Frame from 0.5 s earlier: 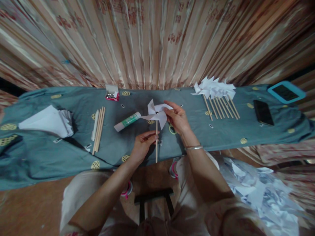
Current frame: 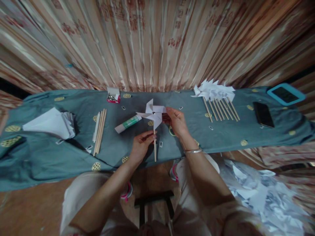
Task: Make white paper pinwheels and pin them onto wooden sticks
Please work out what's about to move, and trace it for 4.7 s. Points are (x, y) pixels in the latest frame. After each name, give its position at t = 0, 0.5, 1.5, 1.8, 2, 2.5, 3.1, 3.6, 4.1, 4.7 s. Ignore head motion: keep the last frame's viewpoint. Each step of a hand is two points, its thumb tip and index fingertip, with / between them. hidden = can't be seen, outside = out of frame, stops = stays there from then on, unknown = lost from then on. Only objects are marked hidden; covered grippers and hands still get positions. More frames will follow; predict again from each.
white paper pinwheel on a wooden stick: (154, 116) (154, 115) (158, 119) (157, 119) (157, 118) (155, 117) (153, 116) (150, 114) stops
left hand: (158, 135)/(156, 132) (157, 135)/(155, 131) (160, 138)/(158, 135) (159, 138)/(157, 135) (159, 138)/(157, 135) (157, 136)/(155, 133) (156, 135)/(154, 132) (153, 133)/(151, 130) stops
right hand: (166, 107)/(163, 113) (166, 107)/(162, 112) (164, 110)/(163, 108) (165, 109)/(164, 109) (164, 110)/(165, 111) (161, 113)/(161, 112) (161, 111)/(161, 115) (159, 111)/(158, 119) (157, 116)/(154, 123) (151, 122)/(149, 128)

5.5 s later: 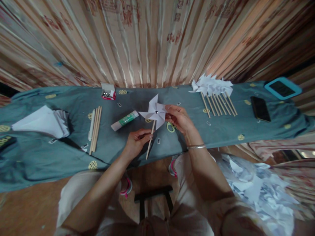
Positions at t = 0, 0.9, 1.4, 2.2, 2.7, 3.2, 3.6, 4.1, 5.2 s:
white paper pinwheel on a wooden stick: (156, 115) (154, 114) (152, 113) (151, 113) (149, 112) (153, 114) (156, 116) (156, 116) (151, 114)
right hand: (165, 107)/(164, 110) (160, 111)/(159, 111) (155, 116)/(155, 114) (159, 110)/(158, 113) (154, 112)/(156, 116) (166, 103)/(164, 109) (160, 111)/(159, 112) (159, 113)/(159, 111) (154, 115)/(153, 113)

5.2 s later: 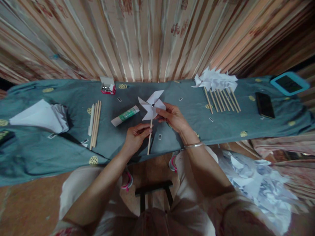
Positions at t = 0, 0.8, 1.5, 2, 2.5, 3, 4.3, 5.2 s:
right hand: (155, 110)/(154, 109) (158, 106)/(159, 110) (168, 95)/(154, 103) (168, 94)/(154, 106) (165, 99)/(165, 104) (162, 102)/(163, 106) (166, 97)/(162, 101) (163, 102)/(165, 102)

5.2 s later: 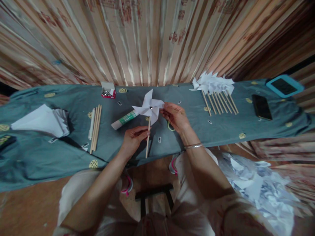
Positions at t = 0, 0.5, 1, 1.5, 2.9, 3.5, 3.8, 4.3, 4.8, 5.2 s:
white paper pinwheel on a wooden stick: (151, 111) (150, 111) (149, 110) (147, 109) (147, 108) (148, 108) (155, 111) (162, 115) (160, 114) (159, 113)
left hand: (152, 132)/(151, 129) (153, 131)/(151, 128) (153, 130)/(150, 127) (152, 130)/(149, 127) (149, 131)/(148, 129) (151, 129)/(149, 126) (156, 133)/(153, 131) (161, 138)/(158, 135) (160, 136)/(157, 133) (159, 135)/(156, 132)
right hand: (162, 106)/(164, 105) (158, 112)/(158, 109) (155, 113)/(155, 111) (157, 107)/(154, 116) (148, 116)/(143, 127) (162, 114)/(157, 124) (181, 98)/(179, 103) (167, 107)/(166, 112) (166, 109)/(164, 113) (163, 110)/(164, 114)

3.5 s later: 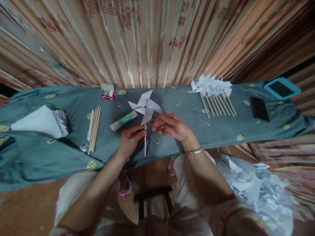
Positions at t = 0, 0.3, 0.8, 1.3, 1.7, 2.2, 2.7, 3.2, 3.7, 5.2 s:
white paper pinwheel on a wooden stick: (146, 110) (151, 114) (156, 118) (155, 117) (154, 115) (153, 113) (148, 99) (156, 96) (195, 88) (195, 91)
left hand: (149, 131)/(147, 127) (154, 135)/(152, 132) (159, 139)/(156, 136) (158, 138)/(155, 135) (157, 137)/(155, 133) (158, 134)/(155, 130) (157, 126)/(153, 120) (162, 125)/(158, 118) (171, 137)/(169, 129) unknown
right hand: (160, 116)/(155, 125) (178, 100)/(177, 105) (165, 109)/(164, 114) (164, 111)/(162, 114) (161, 112)/(162, 115) (163, 113)/(161, 118) (154, 137)/(155, 135) (158, 130)/(158, 132) (198, 108)/(199, 108) (155, 120)/(154, 121)

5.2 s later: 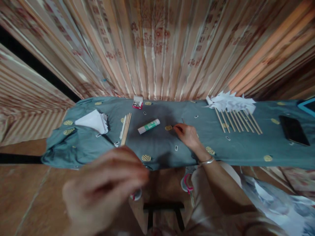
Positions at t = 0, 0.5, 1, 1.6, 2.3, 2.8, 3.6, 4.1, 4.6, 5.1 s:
white square sheet of paper: (92, 121) (92, 121) (92, 121) (91, 121) (130, 125) (174, 148) (171, 144) stops
right hand: (175, 128)/(173, 129) (176, 128)/(175, 128) (175, 128)/(173, 129) (173, 129)/(172, 130) (178, 127)/(175, 128) (182, 149)/(177, 146) (176, 144)/(175, 146) stops

